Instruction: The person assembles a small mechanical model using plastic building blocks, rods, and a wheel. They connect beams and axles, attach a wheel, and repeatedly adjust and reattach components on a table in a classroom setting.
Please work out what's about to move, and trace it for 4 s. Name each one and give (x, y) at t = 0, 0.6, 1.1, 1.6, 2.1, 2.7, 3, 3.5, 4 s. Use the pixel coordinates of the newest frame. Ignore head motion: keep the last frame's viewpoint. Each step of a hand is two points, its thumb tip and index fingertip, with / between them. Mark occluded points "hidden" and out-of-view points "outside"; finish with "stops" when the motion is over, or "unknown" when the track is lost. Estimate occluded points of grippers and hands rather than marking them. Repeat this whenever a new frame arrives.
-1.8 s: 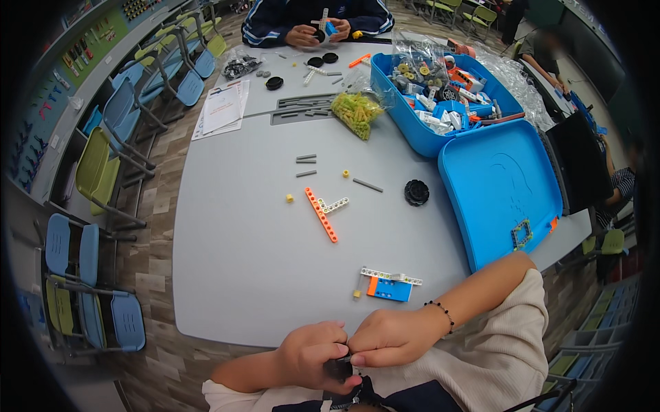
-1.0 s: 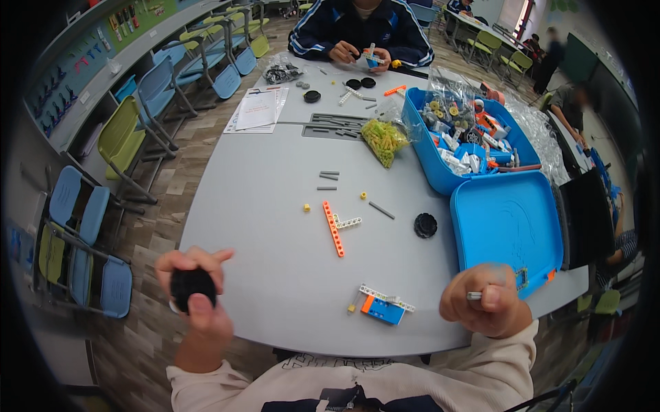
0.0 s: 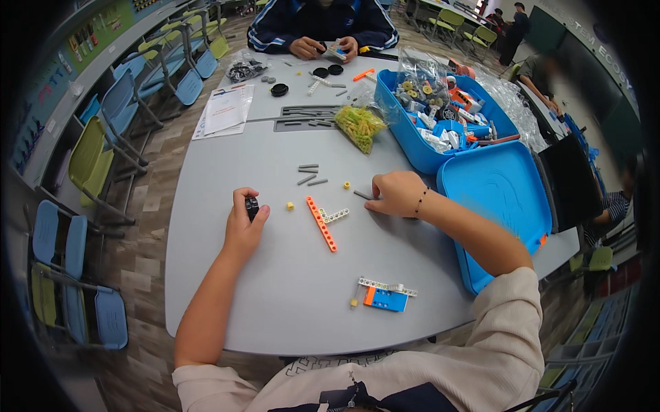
black plastic wheel: (251, 207) (299, 238) (305, 243) (317, 255) (304, 247) (307, 241) (310, 247) (312, 249) (307, 257)
gray axle: (363, 196) (327, 245) (313, 244) (316, 244) (319, 244) (320, 237) (320, 239) (320, 243) (320, 248)
left hand: (265, 207)/(254, 195) (277, 213)/(313, 224) (286, 224)/(315, 229) (302, 233)/(322, 241) (285, 232)/(307, 229) (299, 242)/(304, 238) (303, 249)/(304, 251) (305, 251)/(306, 256) (299, 251)/(314, 242)
right hand: (373, 202)/(381, 198) (342, 246)/(342, 248) (320, 243)/(325, 264) (321, 257)/(329, 269) (324, 244)/(333, 253) (325, 244)/(338, 247) (322, 249)/(339, 249) (323, 252)/(337, 252) (321, 258)/(330, 256)

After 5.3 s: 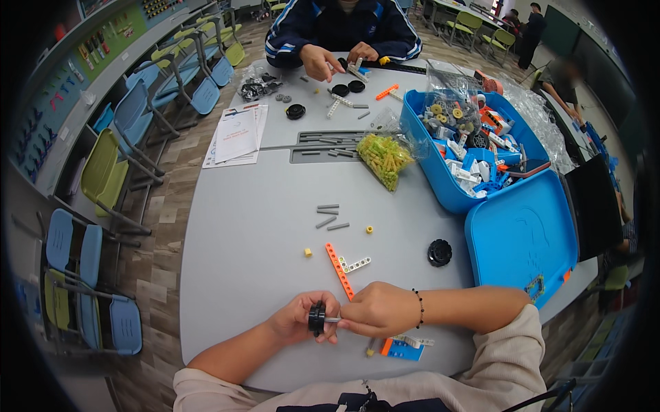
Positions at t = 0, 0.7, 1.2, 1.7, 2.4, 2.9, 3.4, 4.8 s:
black plastic wheel: (317, 318) (280, 282) (285, 280) (286, 281) (287, 281) (285, 281) (285, 280) (301, 203)
gray axle: (332, 320) hidden hidden hidden hidden hidden hidden (328, 202)
left hand: (302, 307)/(316, 308) (271, 266)/(288, 277) (276, 261)/(292, 274) (277, 258)/(293, 275) (276, 258)/(293, 276) (276, 257)/(292, 276) (277, 257)/(292, 275) (316, 205)/(318, 199)
right hand: (344, 325)/(355, 320) (381, 198)/(390, 199) (360, 142)/(363, 142) (330, 133)/(327, 134) (328, 138)/(334, 135) (331, 132)/(331, 132) (330, 134)/(328, 133) (347, 188)/(350, 184)

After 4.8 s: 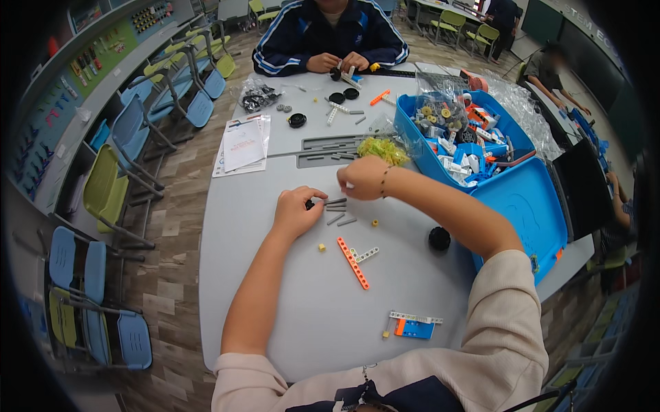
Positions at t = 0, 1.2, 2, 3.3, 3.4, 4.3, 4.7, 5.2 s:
clear bag of yellow-green pins: (383, 150) (383, 150) (383, 150) (382, 146) (382, 143) (407, 162) (407, 169) (407, 169)
right hand: (351, 188)/(353, 184) (351, 196)/(353, 192) (382, 206)/(387, 204) (376, 164)/(372, 154) (378, 164)/(375, 155) (392, 195)/(390, 195) (386, 211)/(383, 210) (383, 211)/(382, 210)

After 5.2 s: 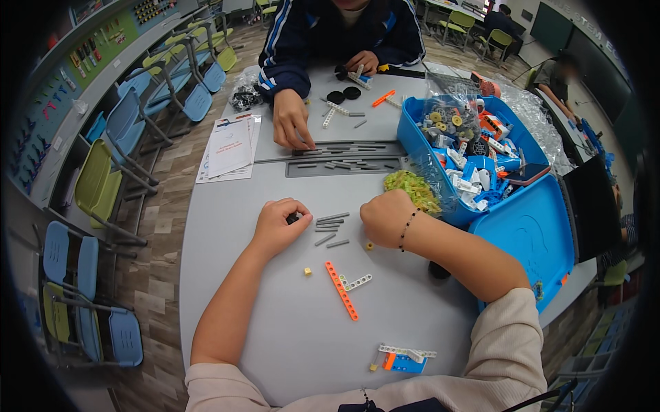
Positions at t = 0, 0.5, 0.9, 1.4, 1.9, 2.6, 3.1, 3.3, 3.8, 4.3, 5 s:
black plastic wheel: (293, 217) (293, 218) (293, 217) (295, 217) (295, 215) (302, 220) (305, 225) (302, 223) (302, 219) (280, 213) (308, 221)
gray axle: hidden hidden hidden hidden hidden hidden hidden hidden (345, 191) (338, 200) (343, 205)
gray axle: hidden hidden hidden hidden hidden hidden hidden hidden hidden (290, 200) (337, 214)
left hand: (309, 219)/(304, 220) (309, 219)/(304, 219) (309, 218)/(304, 219) (310, 217)/(305, 218) (311, 217)/(306, 217) (314, 221)/(316, 216) (314, 223)/(323, 219) (314, 220)/(317, 217) (314, 219)/(308, 222) (292, 216)/(287, 210) (323, 219)/(318, 217)
right hand: (381, 229)/(380, 227) (371, 216)/(374, 212) (365, 202)/(372, 195) (362, 190)/(366, 183) (337, 179)/(344, 168) (298, 152)/(307, 145) (314, 152)/(316, 151) (319, 158)/(327, 156) (356, 199)/(368, 194) (347, 198)/(355, 192) (361, 209)/(361, 206)

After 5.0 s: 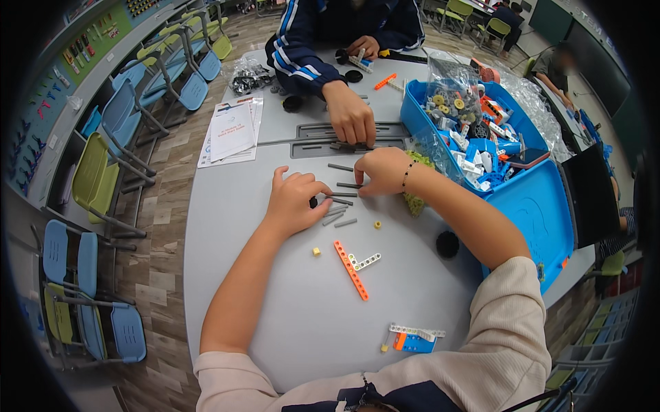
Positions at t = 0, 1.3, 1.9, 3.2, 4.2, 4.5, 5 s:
gray axle: (340, 202) (341, 186) stops
gray axle: (349, 185) (331, 177) (341, 179) stops
gray axle: (342, 195) (342, 183) (342, 183) (342, 183) (342, 183) (291, 189) (305, 187)
left hand: (328, 200)/(324, 198) (328, 186)/(317, 173) (330, 188)/(325, 176) (327, 188)/(328, 168) (320, 186)/(323, 166) (287, 178)/(276, 179) (297, 195)/(290, 195)
right hand: (366, 189)/(366, 186) (367, 196)/(371, 183) (357, 190)/(357, 173) (354, 204)/(361, 183) (356, 194)/(367, 179) (355, 195)/(366, 185) (354, 189)/(367, 181)

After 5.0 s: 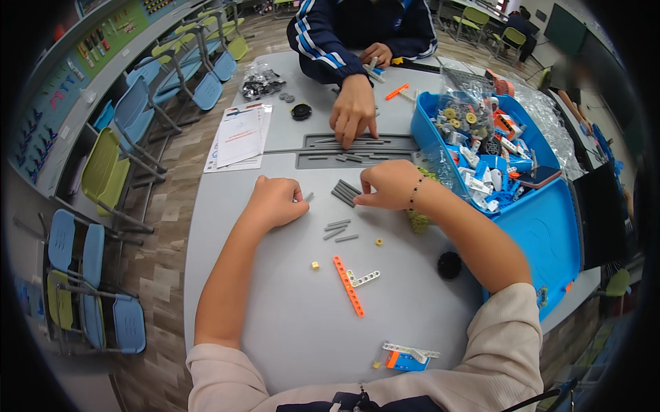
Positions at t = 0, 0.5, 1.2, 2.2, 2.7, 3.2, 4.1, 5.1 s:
black plastic wheel: (319, 207) (321, 210) (298, 190) (287, 191) (270, 246) (393, 377) (402, 390) (403, 381)
gray axle: (308, 198) (339, 214) hidden hidden hidden hidden hidden hidden
long gray axle: hidden hidden (344, 178) (344, 175) (361, 204) (431, 387) (431, 391) (428, 383)
left hand: (301, 205)/(294, 205) (333, 221)/(325, 218) (312, 189)/(308, 182) (281, 187)/(291, 161) (264, 246)/(260, 226) (372, 375)/(405, 347) (389, 391)/(415, 362) (389, 382)/(413, 356)
right hand: (358, 203)/(372, 195) (348, 213)/(350, 207) (411, 164)/(407, 163) (362, 175)/(363, 173) (377, 206)/(377, 199) (443, 376)/(448, 373) (438, 384)/(448, 381) (436, 380)/(435, 378)

